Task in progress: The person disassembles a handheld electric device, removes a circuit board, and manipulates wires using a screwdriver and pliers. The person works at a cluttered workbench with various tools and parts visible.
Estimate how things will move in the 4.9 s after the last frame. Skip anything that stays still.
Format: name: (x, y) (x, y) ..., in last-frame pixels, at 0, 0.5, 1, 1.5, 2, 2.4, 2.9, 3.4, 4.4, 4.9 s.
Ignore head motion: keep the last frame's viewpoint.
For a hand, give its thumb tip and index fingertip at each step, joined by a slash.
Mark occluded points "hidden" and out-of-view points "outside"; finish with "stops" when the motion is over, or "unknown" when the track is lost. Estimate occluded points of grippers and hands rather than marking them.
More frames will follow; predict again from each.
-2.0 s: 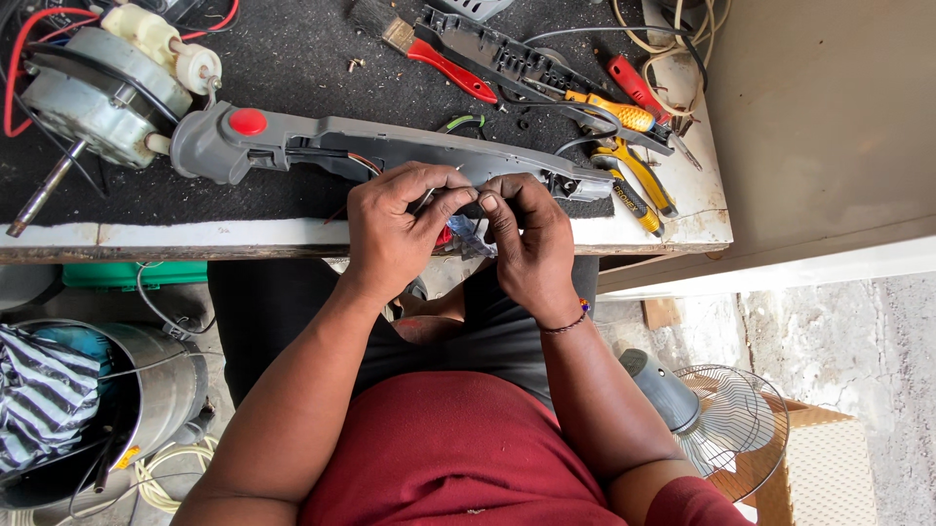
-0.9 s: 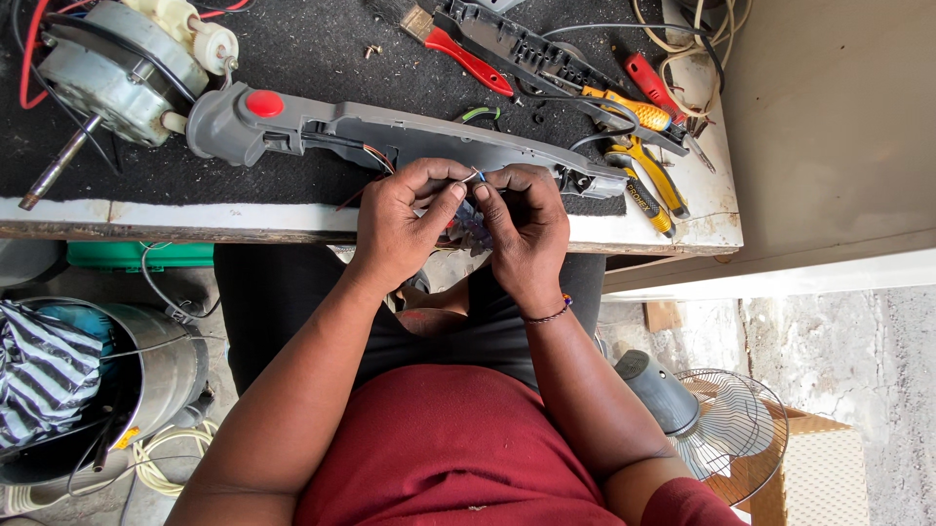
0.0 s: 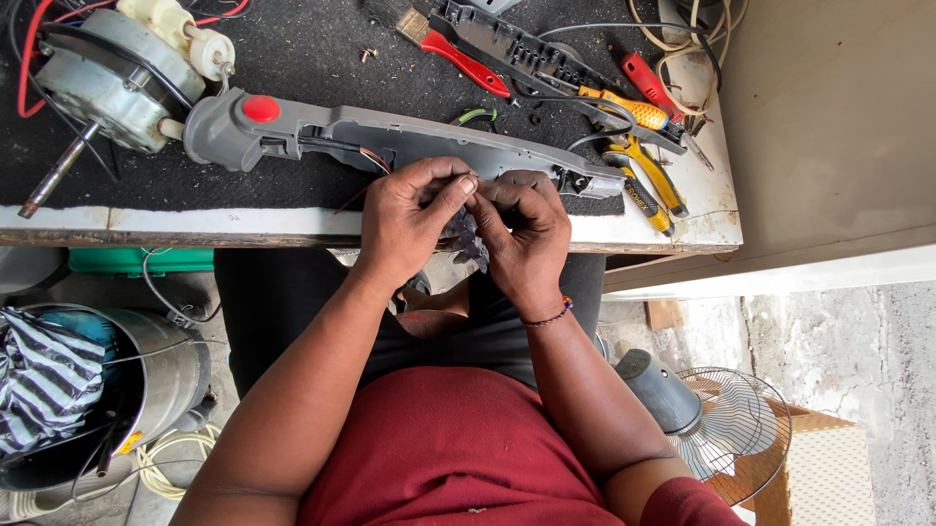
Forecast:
left hand: (470, 179)/(474, 174) (469, 180)/(477, 179) (473, 188)/(479, 187) (480, 195)/(486, 196) (487, 207)/(485, 195) (483, 203)/(482, 194) stops
right hand: (469, 192)/(478, 184) (493, 178)/(482, 162) (485, 187)/(473, 190) (488, 199)/(491, 189) (493, 199)/(498, 213) (521, 187)/(515, 177) (514, 189)/(496, 191) (495, 196)/(505, 202) (499, 195)/(500, 195) (506, 194)/(508, 219)

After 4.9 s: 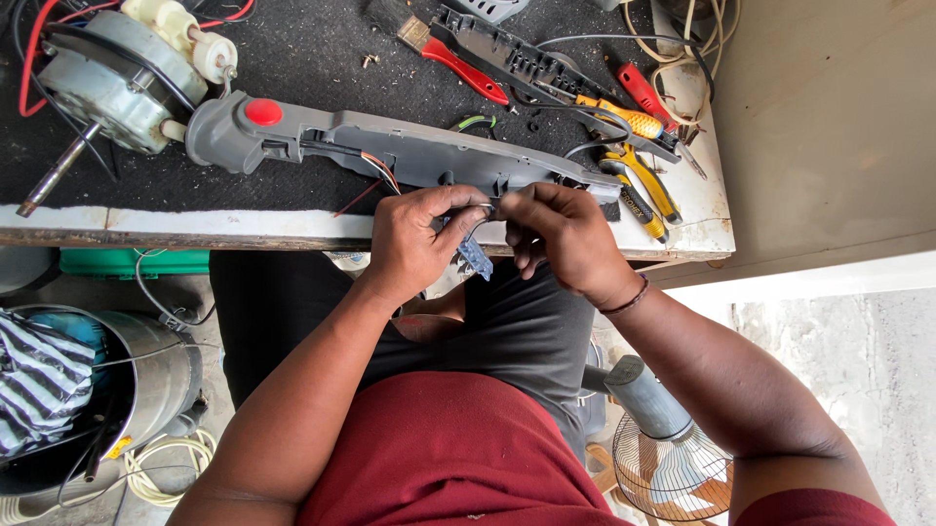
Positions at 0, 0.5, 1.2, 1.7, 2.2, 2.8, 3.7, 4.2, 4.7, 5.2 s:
blue switch block with wires: (474, 257) (473, 259) (473, 258) (473, 257) (472, 259) (474, 259) (467, 230) (469, 192) (463, 179) (461, 181)
dark gray ribbed plastic cover: (538, 70) (538, 70) (538, 70) (538, 70) (538, 70) (538, 70) (538, 70) (538, 70) (543, 66) (604, 3)
yellow-handled screwdriver: (619, 114) (619, 114) (619, 114) (619, 114) (619, 114) (619, 114) (619, 114) (619, 114) (597, 103) (652, 38)
left hand: (483, 205)/(486, 200) (485, 202)/(487, 198) (484, 202)/(488, 198) (482, 203)/(486, 199) (480, 202)/(480, 197) (482, 207)/(484, 197) (490, 194)/(489, 188) (496, 157)/(473, 103) (497, 205)/(462, 128) (498, 203)/(463, 125)
right hand: (504, 200)/(506, 225) (508, 197)/(493, 200) (529, 180)/(520, 210) (501, 200)/(505, 198) (493, 210)/(502, 194) (502, 197)/(514, 199) (473, 254)/(513, 201) (505, 212)/(530, 167) (602, 107)/(627, 42) (622, 63)/outside

